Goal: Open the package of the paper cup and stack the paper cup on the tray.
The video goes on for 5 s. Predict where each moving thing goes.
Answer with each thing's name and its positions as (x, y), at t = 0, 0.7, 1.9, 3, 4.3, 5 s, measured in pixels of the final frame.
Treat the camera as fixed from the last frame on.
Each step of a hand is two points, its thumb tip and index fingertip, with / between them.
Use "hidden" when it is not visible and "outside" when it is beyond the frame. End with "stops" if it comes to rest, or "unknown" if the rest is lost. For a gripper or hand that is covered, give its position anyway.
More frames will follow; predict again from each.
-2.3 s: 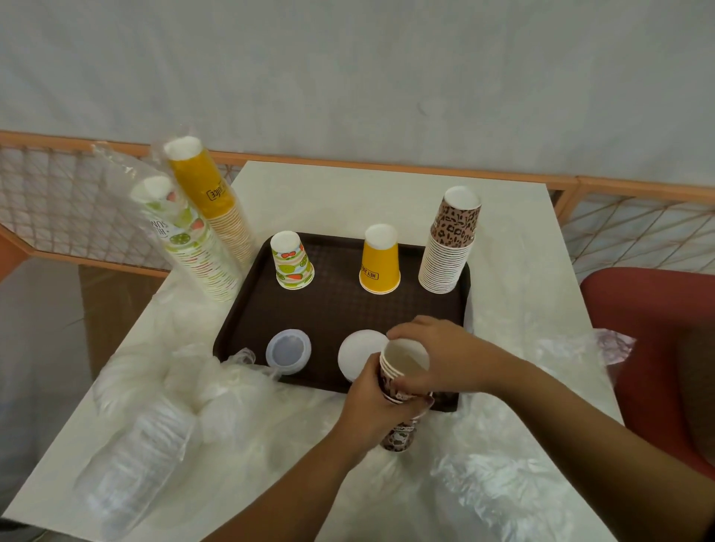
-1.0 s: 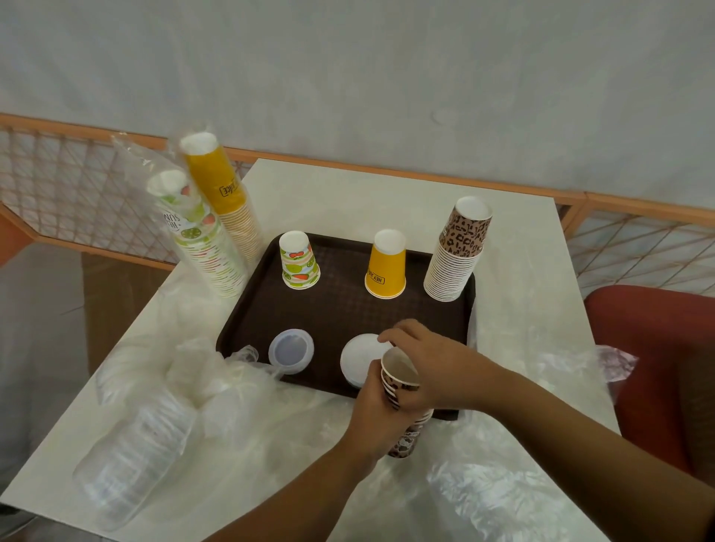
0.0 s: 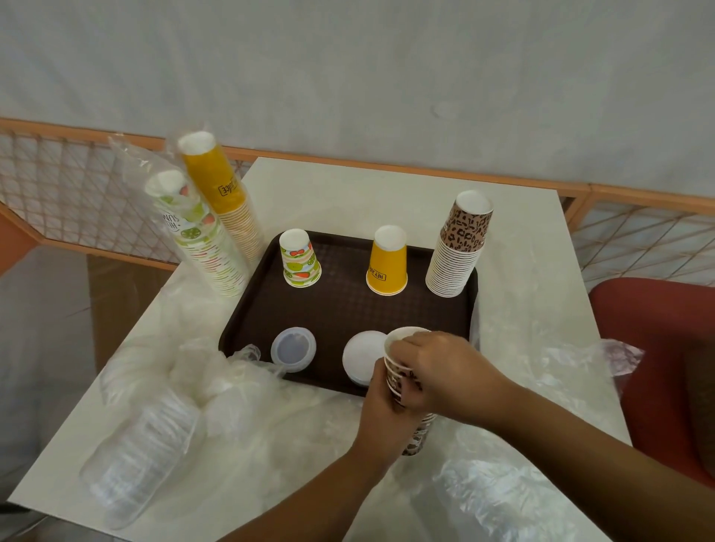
short stack of leopard-print cups: (411, 420) (411, 407) (407, 417) (408, 410) (402, 422) (401, 383)
leopard-print paper cup: (407, 358) (489, 165) (474, 211) (474, 211) hidden hidden
leopard-print paper cup: hidden hidden (406, 377) (436, 246) (473, 208) (473, 208)
leopard-print paper cup: hidden hidden hidden hidden (402, 382) (420, 282)
left hand: (439, 391)/(415, 359) (433, 396)/(408, 357) (429, 408)/(408, 360) (432, 404)/(405, 353) (427, 407)/(401, 358) (429, 370)/(399, 324)
right hand: (392, 386)/(389, 362) (453, 188)/(493, 154) (402, 390)/(409, 390) (425, 273)/(438, 217) (394, 382)/(390, 379) (427, 309)/(418, 250)

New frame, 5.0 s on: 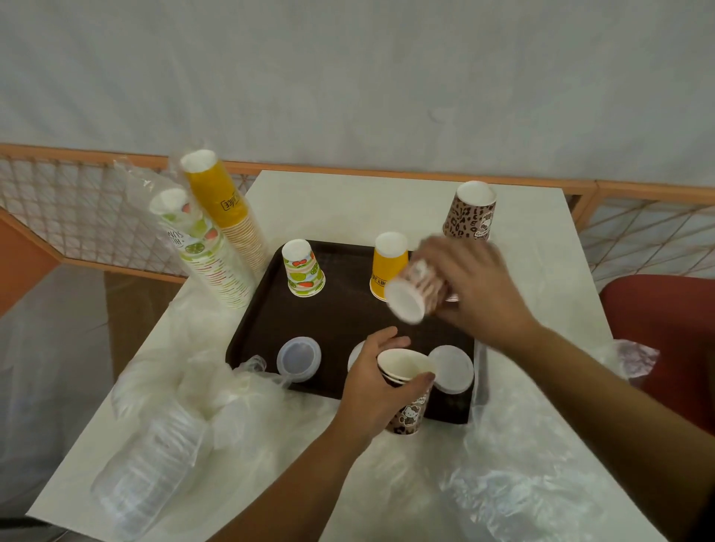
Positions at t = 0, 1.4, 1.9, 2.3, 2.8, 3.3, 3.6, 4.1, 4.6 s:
short stack of leopard-print cups: (406, 391) (541, 220) (477, 192) (472, 201) stops
leopard-print paper cup: (420, 288) (478, 204) hidden hidden hidden hidden hidden hidden hidden
tall stack of fruit-print cups: (203, 248) (203, 248) (203, 248) (203, 248) (203, 248) (190, 228) (203, 232) (141, 246) (297, 294)
clear plastic cup sleeve: (188, 234) (188, 234) (188, 234) (188, 234) (188, 234) (174, 216) (192, 220) (111, 236) (292, 288)
left hand: (432, 377)/(401, 331) (469, 221)/(439, 211) (438, 211)/(441, 228) (443, 211)/(442, 227) (285, 207)/(260, 198) (205, 218)/(123, 199) (223, 244)/(177, 223) (120, 227)/(94, 219) (208, 297)/(245, 287)
right hand: (428, 315)/(416, 256) (545, 216)/(556, 202) (459, 192)/(481, 147) (455, 203)/(480, 159) (329, 206)/(337, 168) (211, 266)/(222, 225) (209, 282)/(227, 235) (187, 276)/(201, 242) (338, 283)/(388, 234)

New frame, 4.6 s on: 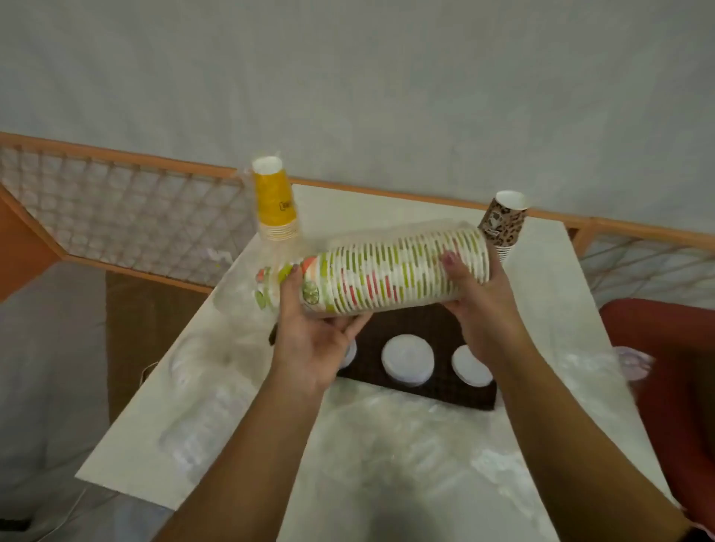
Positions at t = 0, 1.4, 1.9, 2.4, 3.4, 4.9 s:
tall stack of fruit-print cups: (374, 274) (451, 394) (455, 388) (453, 391) (464, 401) (375, 364)
clear plastic cup sleeve: (374, 266) (451, 397) (457, 395) (452, 413) (438, 481) (481, 418)
left hand: (309, 266)/(335, 263) (420, 405)/(423, 392) (463, 453)/(431, 399) (432, 465)/(434, 420) (449, 479)/(440, 433) (412, 416)/(345, 369)
right hand: (439, 252)/(453, 230) (413, 444)/(437, 401) (419, 442)/(430, 419) (410, 438)/(449, 395) (412, 450)/(441, 413) (475, 412)/(486, 405)

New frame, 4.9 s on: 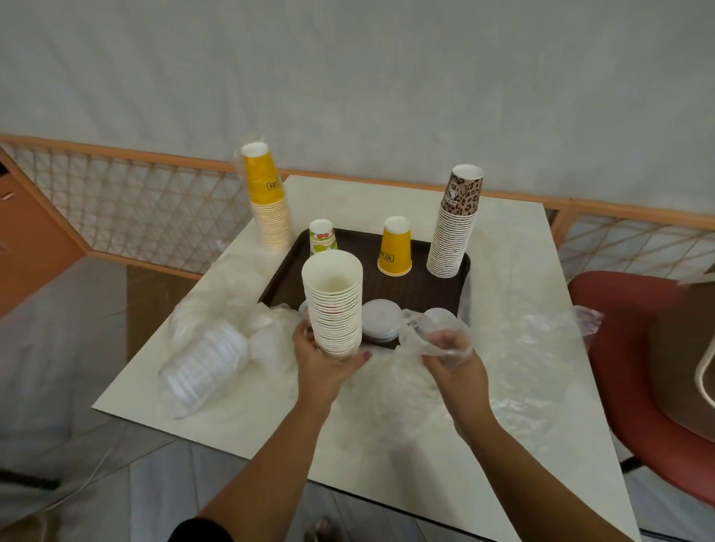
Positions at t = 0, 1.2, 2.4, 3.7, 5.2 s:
clear plastic cup sleeve: (425, 352) (515, 306) (618, 259) (584, 295) (557, 293)
left hand: (370, 355)/(315, 317) (494, 224)/(497, 200) (583, 319)/(574, 328) (553, 329)/(543, 296) (354, 300)/(322, 250)
right hand: (419, 346)/(427, 339) (607, 343)/(658, 335) (708, 137)/(699, 150) (535, 239)/(559, 223) (306, 266)/(319, 222)

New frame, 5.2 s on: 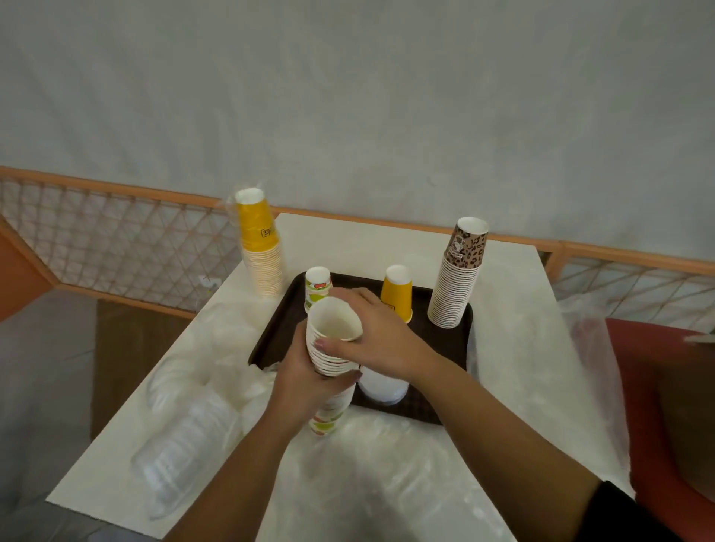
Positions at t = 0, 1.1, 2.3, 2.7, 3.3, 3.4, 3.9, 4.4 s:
tall stack of fruit-print cups: (332, 374) (305, 342) (306, 340) (316, 352) (309, 339) (305, 335) (301, 328) (314, 345)
fruit-print paper cup: (334, 329) (339, 247) (296, 245) (296, 245) (296, 245) (296, 245) hidden hidden
fruit-print paper cup: hidden hidden (300, 295) (316, 285) (328, 248) (331, 231) (327, 268) (309, 251)
left hand: (363, 372)/(328, 316) (336, 323)/(300, 287) (341, 321)/(298, 281) (346, 322)/(312, 285) (337, 320)/(302, 281) (337, 318)/(299, 280) (332, 317)/(299, 284) (348, 339)/(304, 284)
right hand: (313, 340)/(325, 285) (323, 272)/(329, 245) (285, 299)/(280, 277) (307, 294)/(294, 252) (325, 277)/(316, 241) (318, 253)/(323, 225) (320, 254)/(323, 235) (284, 294)/(280, 269)

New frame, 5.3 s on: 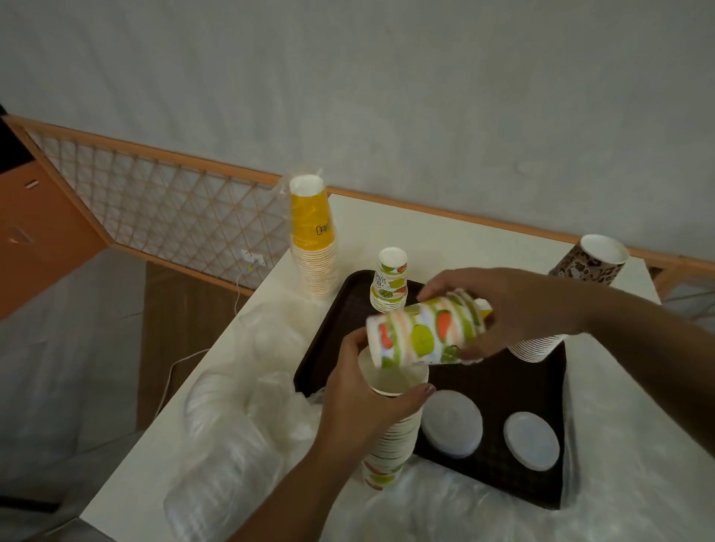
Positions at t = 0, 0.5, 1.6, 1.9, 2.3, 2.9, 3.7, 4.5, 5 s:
tall stack of fruit-print cups: (390, 422) (383, 398) (393, 423) (394, 430) (386, 411) (385, 401) (397, 424) (392, 411) (390, 407)
fruit-print paper cup: (427, 332) (402, 237) (383, 279) (383, 279) (383, 279) hidden hidden hidden hidden
fruit-print paper cup: hidden hidden (392, 370) (418, 346) (407, 281) (386, 265) (389, 274) (389, 274) hidden
fruit-print paper cup: hidden hidden hidden hidden hidden hidden (399, 371) (403, 235) (393, 259)
left hand: (430, 394)/(384, 332) (425, 387)/(376, 320) (444, 405)/(380, 314) (433, 397)/(393, 351) (421, 382)/(381, 332) (424, 396)/(379, 330) (439, 409)/(395, 348) (429, 398)/(387, 340) (429, 407)/(382, 336)
right hand: (454, 360)/(414, 303) (377, 264)/(397, 233) (370, 396)/(362, 337) (423, 350)/(392, 301) (397, 320)/(387, 270) (378, 247)/(384, 227) (380, 396)/(373, 356) (383, 264)/(402, 228) (381, 261)/(393, 229)

